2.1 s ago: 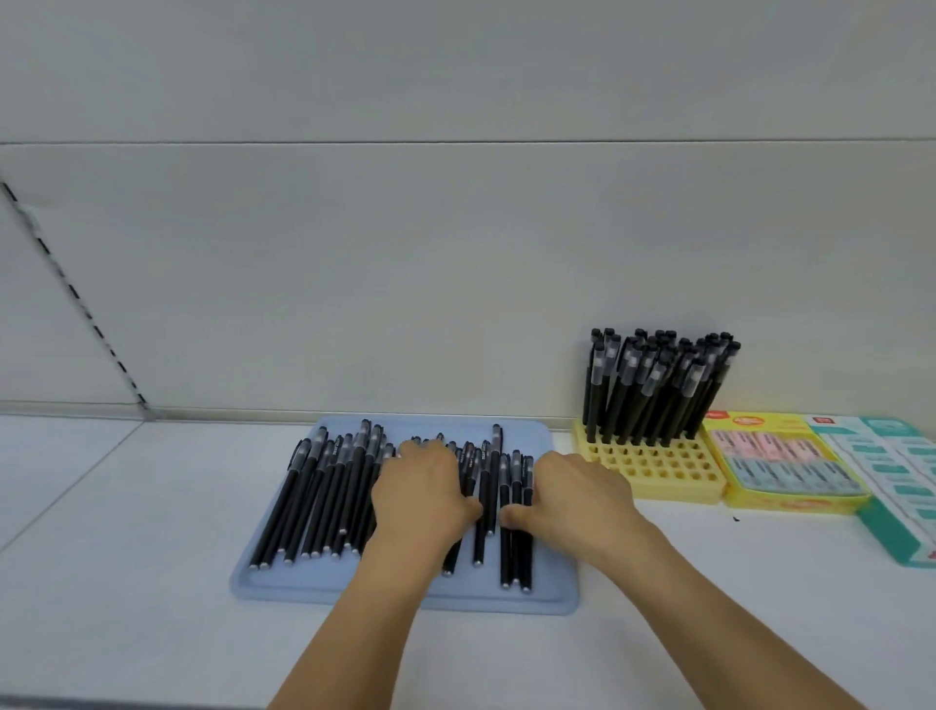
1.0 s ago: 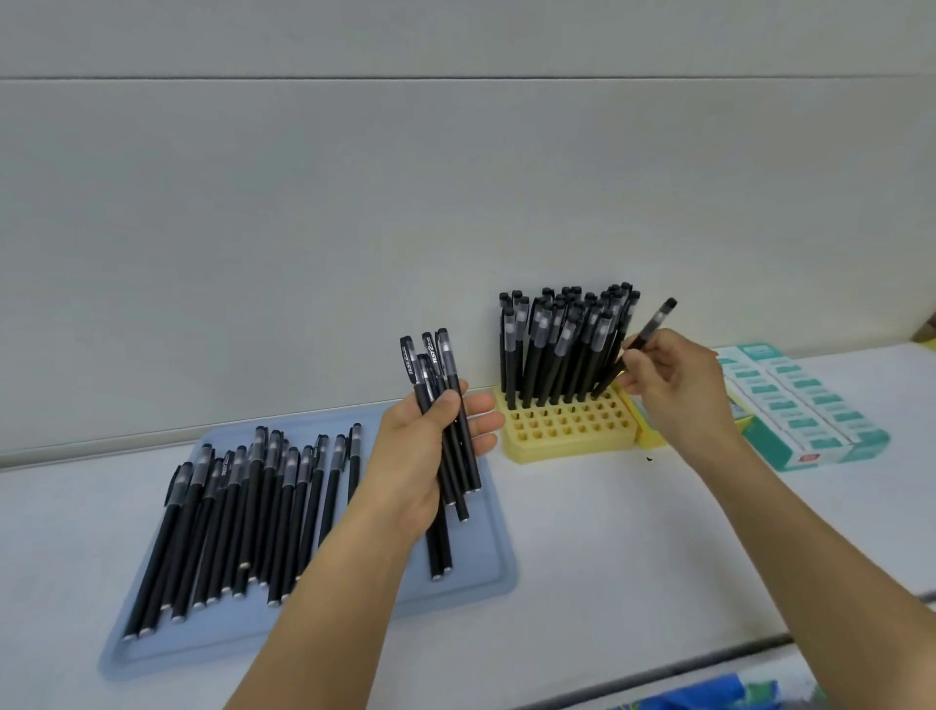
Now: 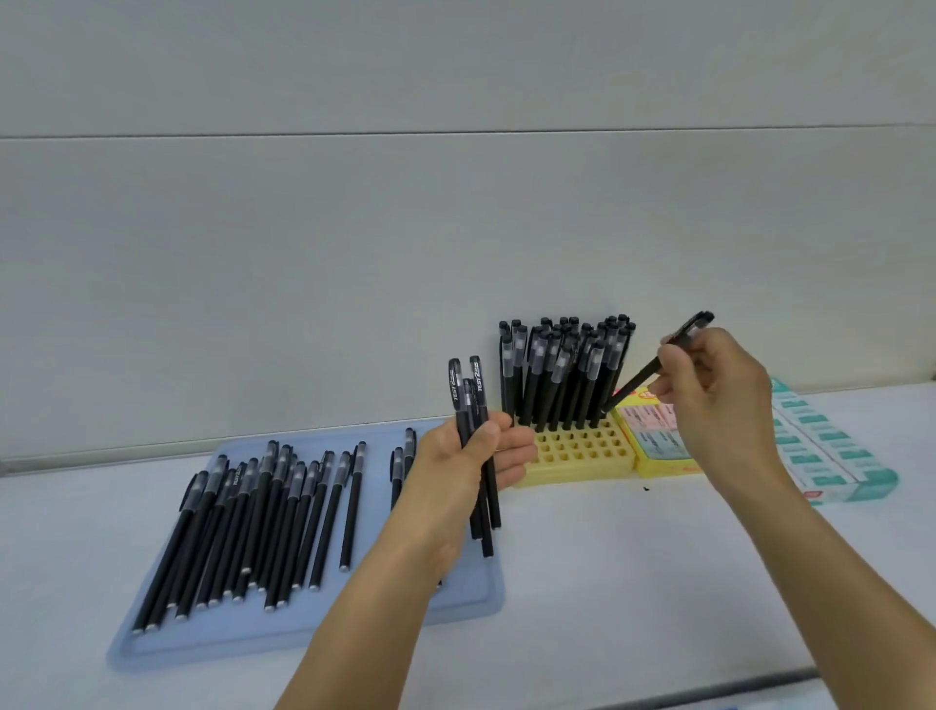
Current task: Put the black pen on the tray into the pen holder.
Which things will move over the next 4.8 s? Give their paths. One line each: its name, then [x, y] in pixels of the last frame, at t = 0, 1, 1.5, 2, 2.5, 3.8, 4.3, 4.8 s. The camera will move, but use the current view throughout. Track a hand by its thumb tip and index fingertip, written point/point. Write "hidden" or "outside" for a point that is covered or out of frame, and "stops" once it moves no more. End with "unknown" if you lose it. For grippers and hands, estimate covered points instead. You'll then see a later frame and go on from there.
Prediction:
bunch of black pens: [475, 447] [490, 456] [427, 458] [465, 467] [441, 453] [563, 392] hidden hidden
black pen: hidden [526, 430] [538, 387] hidden hidden hidden hidden hidden
left hand: [490, 423]/[512, 420] [512, 434]/[540, 430] [442, 426]/[465, 418] [489, 432]/[518, 438] [461, 423]/[487, 420] [520, 486]/[527, 449] [441, 477]/[411, 431] [379, 497]/[352, 463]
right hand: [672, 343]/[668, 351] [521, 367]/[525, 383] [550, 351]/[554, 364] [505, 383]/[512, 369] [582, 338]/[567, 339] [566, 359]/[580, 378] [523, 398]/[544, 397] [412, 525]/[442, 513]

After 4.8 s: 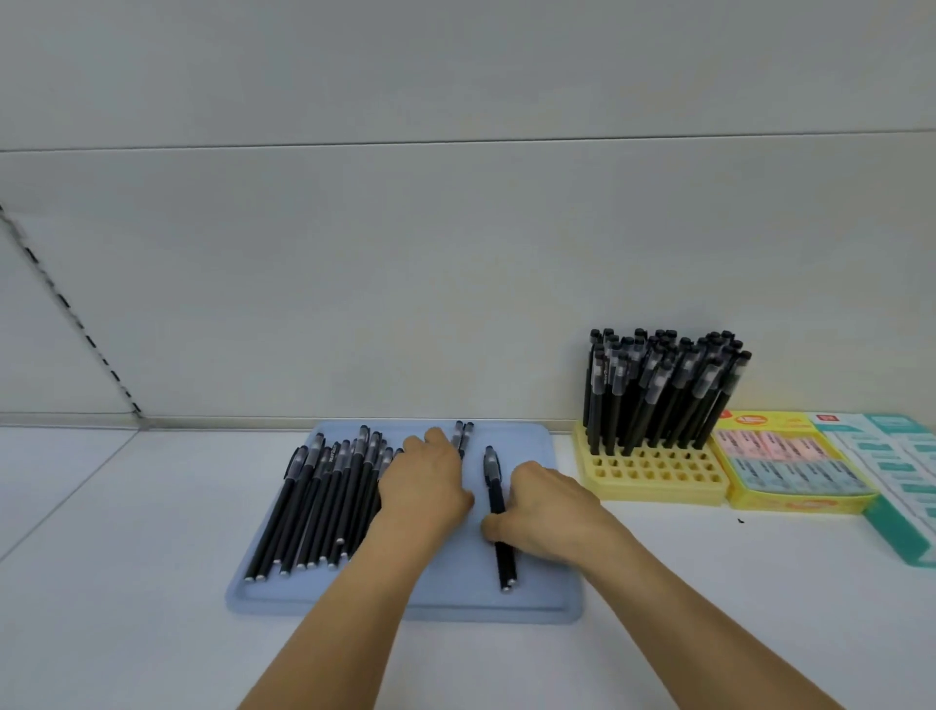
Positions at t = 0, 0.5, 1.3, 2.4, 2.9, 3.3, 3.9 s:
bunch of black pens: [453, 454] [467, 428] [547, 436] [550, 424] [609, 423] [571, 407] [584, 414]
black pen: [500, 512] [701, 384] hidden hidden hidden hidden hidden
left hand: [458, 490]/[435, 455] [471, 422]/[488, 426] [549, 428]/[572, 423] [561, 404]/[579, 397] [623, 429]/[637, 392] [585, 423]/[598, 401] [596, 426]/[618, 423]
right hand: [490, 522]/[523, 514] [667, 408]/[674, 419] [648, 414]/[658, 422] [673, 397]/[698, 410] [628, 403]/[626, 431] [735, 367]/[734, 387] [709, 379]/[740, 372]

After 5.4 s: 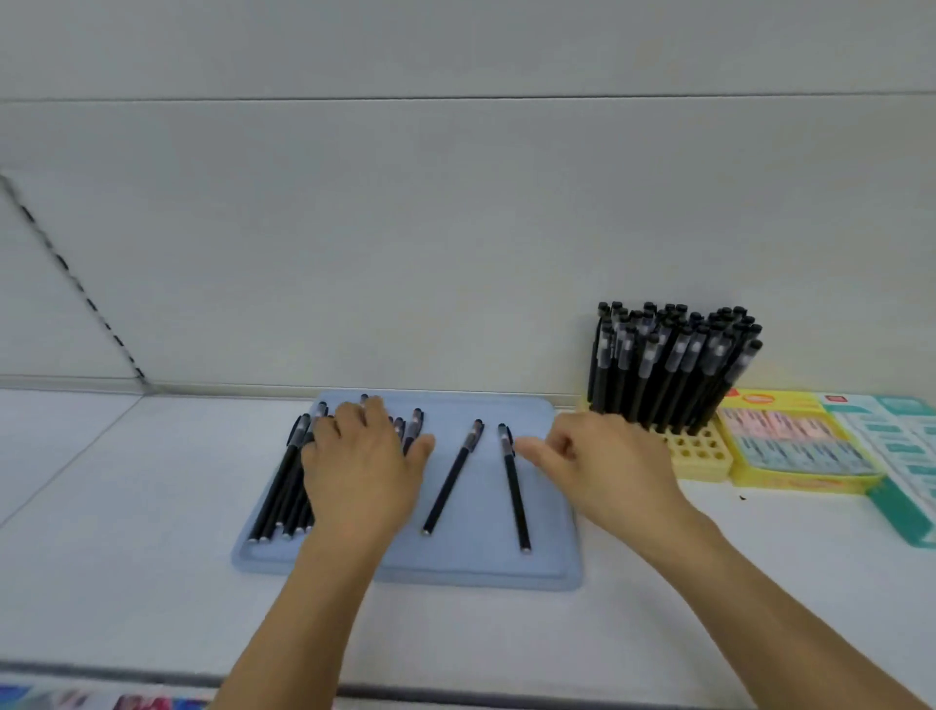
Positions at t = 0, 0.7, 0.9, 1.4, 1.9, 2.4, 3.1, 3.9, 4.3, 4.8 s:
black pen: [515, 487] [586, 436] [763, 381] [758, 374] [752, 376] [752, 376] [752, 376] [752, 376] hidden hidden
bunch of black pens: hidden [387, 407] [428, 352] [533, 392] [549, 398] [507, 399] [564, 411] [540, 408] [683, 395] [657, 395]
black pen: hidden hidden hidden hidden hidden hidden [586, 384] [638, 387] hidden hidden
left hand: [427, 436]/[372, 412] [395, 403]/[376, 427] [443, 350]/[452, 369] [542, 393]/[564, 385] [556, 408]/[579, 406] [520, 412]/[547, 415] [575, 428]/[603, 430] [555, 421]/[578, 428] [615, 483]/[610, 436] [612, 486]/[611, 435]
right hand: [516, 436]/[562, 464] [568, 442]/[584, 462] [720, 392]/[725, 416] [738, 383]/[741, 397] [727, 388]/[746, 396] [644, 368]/[651, 394] [582, 393]/[585, 412] [624, 381]/[646, 407] [686, 370]/[685, 399] [643, 382]/[659, 411]

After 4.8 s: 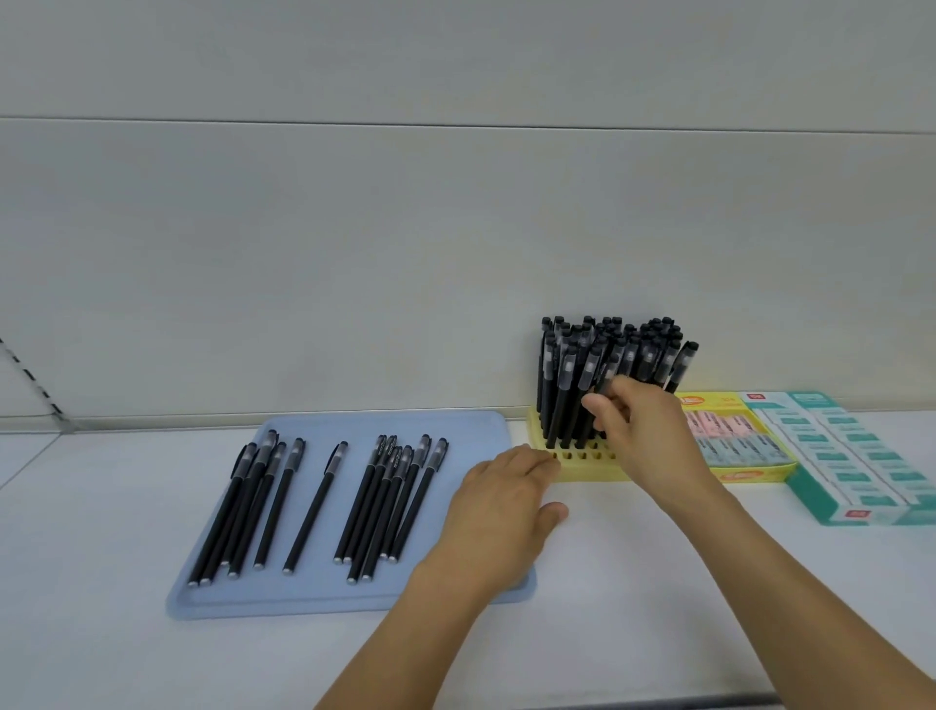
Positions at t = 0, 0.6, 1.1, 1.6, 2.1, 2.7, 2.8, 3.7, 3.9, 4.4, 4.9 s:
bunch of black pens: hidden [366, 494] [394, 400] [468, 422] [532, 442] [512, 440] [510, 440] [535, 460] [563, 476] [523, 470] [559, 472]
black pen: [418, 499] [421, 499] [572, 414] [620, 396] hidden hidden hidden hidden hidden hidden hidden
black pen: hidden hidden hidden hidden hidden hidden hidden hidden [611, 425] [659, 395] hidden
left hand: [563, 494]/[561, 443] [396, 495]/[356, 468] [392, 409]/[403, 416] [475, 404]/[493, 404] [541, 425]/[565, 425] [526, 420]/[546, 421] [525, 420]/[545, 422] [555, 432]/[574, 433] [593, 445]/[615, 448] [545, 427]/[566, 431] [578, 424]/[596, 421]
right hand: [586, 392]/[602, 417] [409, 490]/[448, 488] [563, 432]/[580, 442] [611, 405]/[619, 414] [559, 409]/[564, 423] [653, 376]/[654, 392] [649, 374]/[651, 388] [621, 386]/[642, 388] [611, 391]/[622, 420] [659, 372]/[668, 393] [559, 475]/[566, 482]

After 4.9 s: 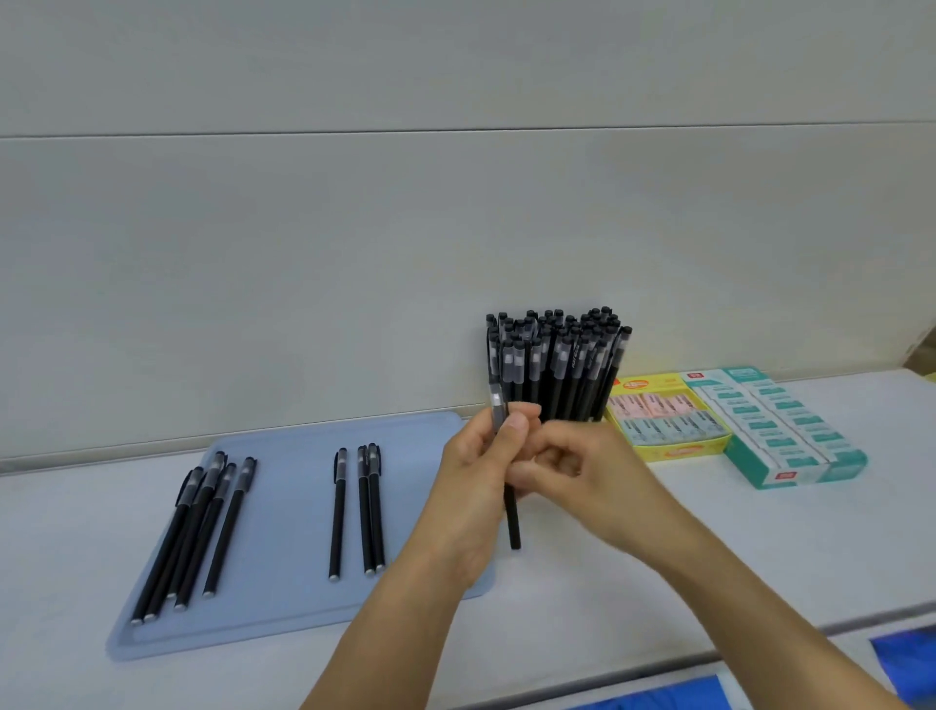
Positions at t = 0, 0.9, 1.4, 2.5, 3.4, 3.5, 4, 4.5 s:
bunch of black pens: [506, 466] [602, 390] hidden hidden hidden hidden hidden hidden
bunch of black pens: [361, 509] [361, 509] [343, 487] [456, 428] [408, 444] [407, 448] [418, 451] [557, 401]
black pen: hidden hidden hidden hidden [532, 385] [526, 395] [513, 402] hidden
left hand: [521, 417]/[539, 413] [536, 484]/[528, 443] [351, 510]/[323, 489] [463, 427]/[480, 416] [422, 431]/[443, 424] [421, 435]/[441, 427] [433, 432]/[452, 427] [501, 477]/[494, 433]
right hand: [506, 469]/[513, 474] [591, 402]/[606, 404] [378, 466]/[403, 479] [644, 368]/[636, 370] [537, 375]/[546, 391] [529, 383]/[540, 400] [509, 401]/[520, 413] [566, 373]/[570, 392]

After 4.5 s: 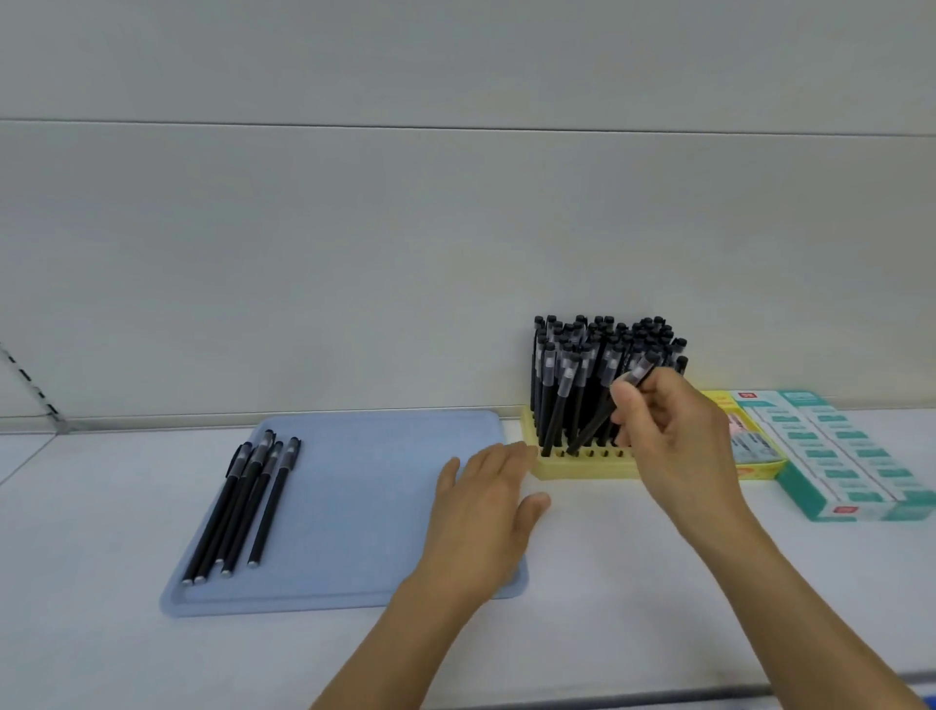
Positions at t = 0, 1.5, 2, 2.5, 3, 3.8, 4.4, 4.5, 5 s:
bunch of black pens: [240, 505] [373, 459] [440, 455] [452, 451] [499, 452] [491, 462] [503, 452] [491, 447] [511, 449]
black pen: hidden hidden [548, 423] [608, 400] hidden hidden hidden hidden hidden
black pen: hidden hidden hidden hidden hidden hidden [647, 405] [673, 391] [627, 408]
left hand: [541, 481]/[536, 435] [385, 460]/[390, 460] [460, 443]/[481, 445] [470, 438]/[492, 437] [521, 442]/[548, 438] [516, 448]/[539, 445] [533, 444]/[557, 452] [511, 429]/[530, 446] [512, 440]/[542, 447]
right hand: [618, 381]/[620, 401] [442, 471]/[448, 476] [577, 360]/[562, 371] [631, 353]/[616, 358] [550, 396]/[556, 393] [611, 391]/[617, 393] [676, 355]/[665, 370] [705, 348]/[691, 359] [634, 379]/[633, 394]

